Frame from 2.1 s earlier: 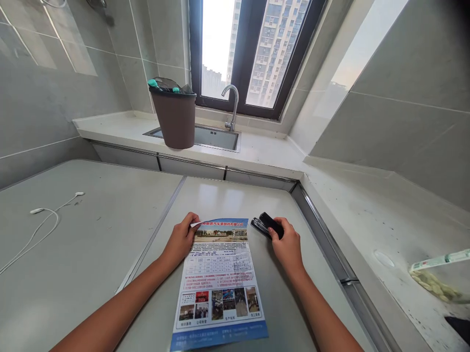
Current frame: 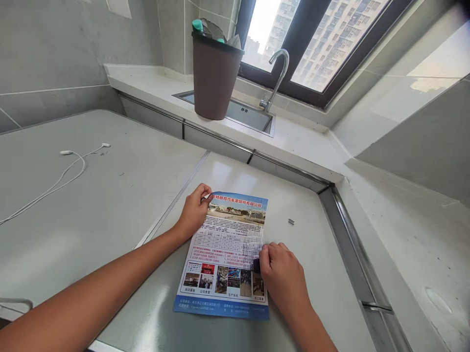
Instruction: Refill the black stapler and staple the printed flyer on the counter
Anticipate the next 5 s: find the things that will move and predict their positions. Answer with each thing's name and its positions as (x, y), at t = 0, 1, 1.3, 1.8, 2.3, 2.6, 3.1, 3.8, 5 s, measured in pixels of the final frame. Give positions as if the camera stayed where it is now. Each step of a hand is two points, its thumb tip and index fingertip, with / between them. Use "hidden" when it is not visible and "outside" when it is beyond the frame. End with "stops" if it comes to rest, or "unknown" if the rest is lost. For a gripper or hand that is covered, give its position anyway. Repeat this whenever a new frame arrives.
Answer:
black stapler: (259, 265) (251, 263) (250, 263) (266, 266) (265, 268) (266, 268) (266, 269) (267, 271) (346, 304)
right hand: (267, 247)/(267, 266) (266, 248)/(263, 264) (265, 247)/(262, 263) (256, 245)/(254, 255) (256, 245)/(255, 264) (250, 249)/(252, 265) (251, 249)/(251, 262) (253, 253)/(250, 260) (310, 253)/(310, 243)

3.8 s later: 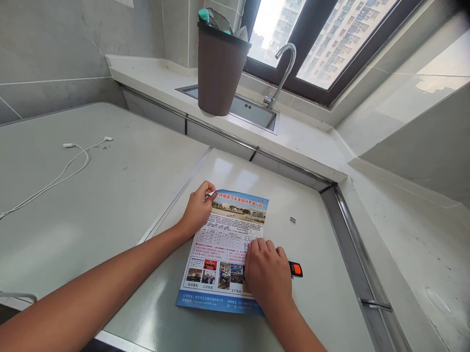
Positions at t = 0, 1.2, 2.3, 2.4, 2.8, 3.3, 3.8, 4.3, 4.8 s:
black stapler: (282, 268) (369, 302) (393, 315) (412, 306) stops
printed flyer: (230, 248) (230, 250) (292, 288) (282, 238) stops
left hand: (217, 193)/(216, 196) (218, 194)/(217, 197) (221, 192)/(221, 204) (220, 194)/(223, 207) (219, 199)/(225, 210) (213, 189)/(214, 201) (204, 185)/(194, 200) stops
right hand: (256, 250)/(252, 257) (313, 251)/(313, 241) (303, 266)/(297, 248) (319, 251)/(306, 241) (313, 232)/(311, 237) (305, 232)/(309, 244) (303, 229)/(305, 239) (301, 230)/(299, 236) (303, 229)/(300, 235)

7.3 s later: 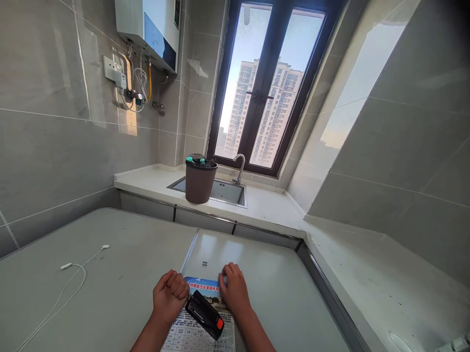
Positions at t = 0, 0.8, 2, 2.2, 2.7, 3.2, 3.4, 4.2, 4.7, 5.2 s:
black stapler: (205, 314) (205, 314) (206, 311) (223, 315) (255, 298) (246, 305) stops
printed flyer: (202, 325) (198, 338) (198, 343) (217, 341) (238, 351) outside stops
left hand: (174, 269)/(167, 290) (175, 271)/(167, 289) (180, 272)/(172, 290) (186, 274)/(176, 291) (223, 303)/(217, 312) (226, 324)/(231, 301) (225, 318)/(228, 306) (225, 316)/(226, 309) (224, 318)/(226, 309) (228, 302)/(226, 299)
right hand: (221, 274)/(221, 275) (286, 302)/(288, 313) (210, 322)/(208, 311) (228, 324)/(226, 318) (257, 304)/(256, 292) (247, 308)/(245, 297) (246, 310)/(244, 296) (263, 301)/(272, 324) (264, 303)/(267, 323) (255, 315)/(252, 311)

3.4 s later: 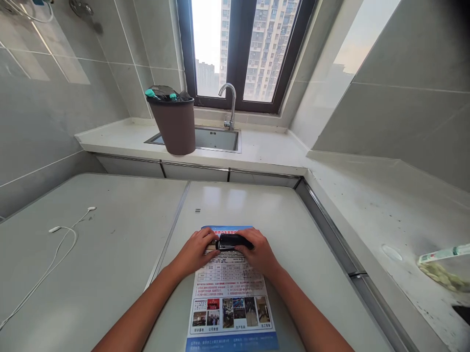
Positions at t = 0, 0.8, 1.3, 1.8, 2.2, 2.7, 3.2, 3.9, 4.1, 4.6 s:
left hand: (218, 252)/(220, 243) (218, 250)/(218, 246) (217, 252)/(219, 245) (217, 241)/(217, 238) (208, 226)/(213, 225) (206, 227)/(208, 220) (209, 230)/(210, 226) (223, 254)/(210, 243) (226, 263)/(211, 250) (220, 250)/(210, 249)
right hand: (237, 244)/(234, 234) (254, 235)/(262, 252) (254, 237)/(257, 251) (245, 247)/(241, 245) (242, 255)/(229, 253) (251, 245)/(239, 243) (242, 244)/(241, 235) (237, 255)/(234, 242) (229, 271)/(221, 267) (240, 257)/(232, 255)

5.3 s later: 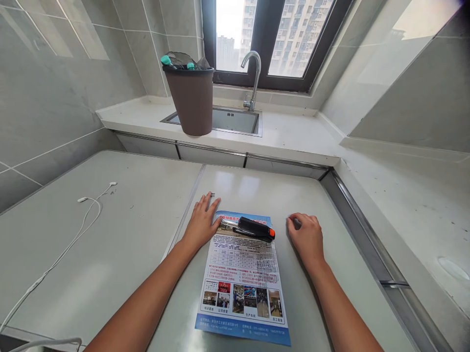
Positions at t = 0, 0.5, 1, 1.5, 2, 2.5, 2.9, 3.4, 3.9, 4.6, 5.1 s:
small clump of staples: (273, 220) (288, 212) (289, 209) (290, 205) stops
left hand: (221, 216)/(221, 200) (220, 216)/(222, 201) (215, 213)/(222, 207) (217, 214)/(215, 204) (217, 215)/(217, 206) (207, 209)/(214, 204) (213, 207)/(217, 207) (235, 225)/(242, 218) (237, 228)/(240, 223) (238, 231)/(241, 230) (238, 232)/(240, 232)
right hand: (291, 219)/(288, 220) (289, 218)/(288, 211) (285, 218)/(283, 217) (286, 219)/(284, 214) (285, 219)/(282, 215) (284, 217)/(280, 214) (276, 220)/(270, 218) (256, 233)/(253, 222) (259, 235)/(255, 225) stops

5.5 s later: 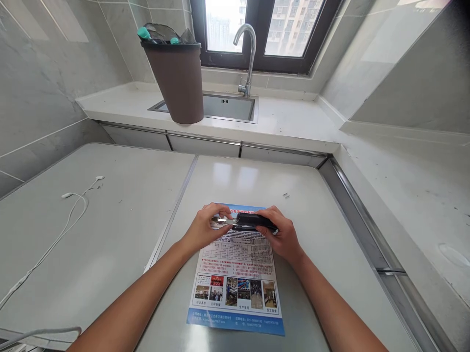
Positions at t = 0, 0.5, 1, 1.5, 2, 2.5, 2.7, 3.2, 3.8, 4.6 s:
black stapler: (254, 222) (257, 221) (261, 218) (264, 218) (259, 222) (256, 225) (256, 225) (255, 226) (253, 228) (276, 207)
left hand: (230, 225)/(232, 216) (230, 224)/(228, 214) (228, 222)/(226, 213) (226, 219)/(223, 213) (232, 225)/(229, 220) (233, 227)/(231, 224) (234, 228)/(231, 225) (235, 230)/(236, 225) (236, 232)/(233, 227) (226, 215)/(228, 201)
right hand: (258, 226)/(255, 217) (261, 224)/(258, 215) (265, 222)/(263, 214) (268, 221)/(266, 213) (263, 225)/(260, 216) (261, 228)/(258, 218) (260, 228)/(257, 217) (259, 228)/(255, 218) (256, 230)/(254, 220) (278, 210)/(277, 203)

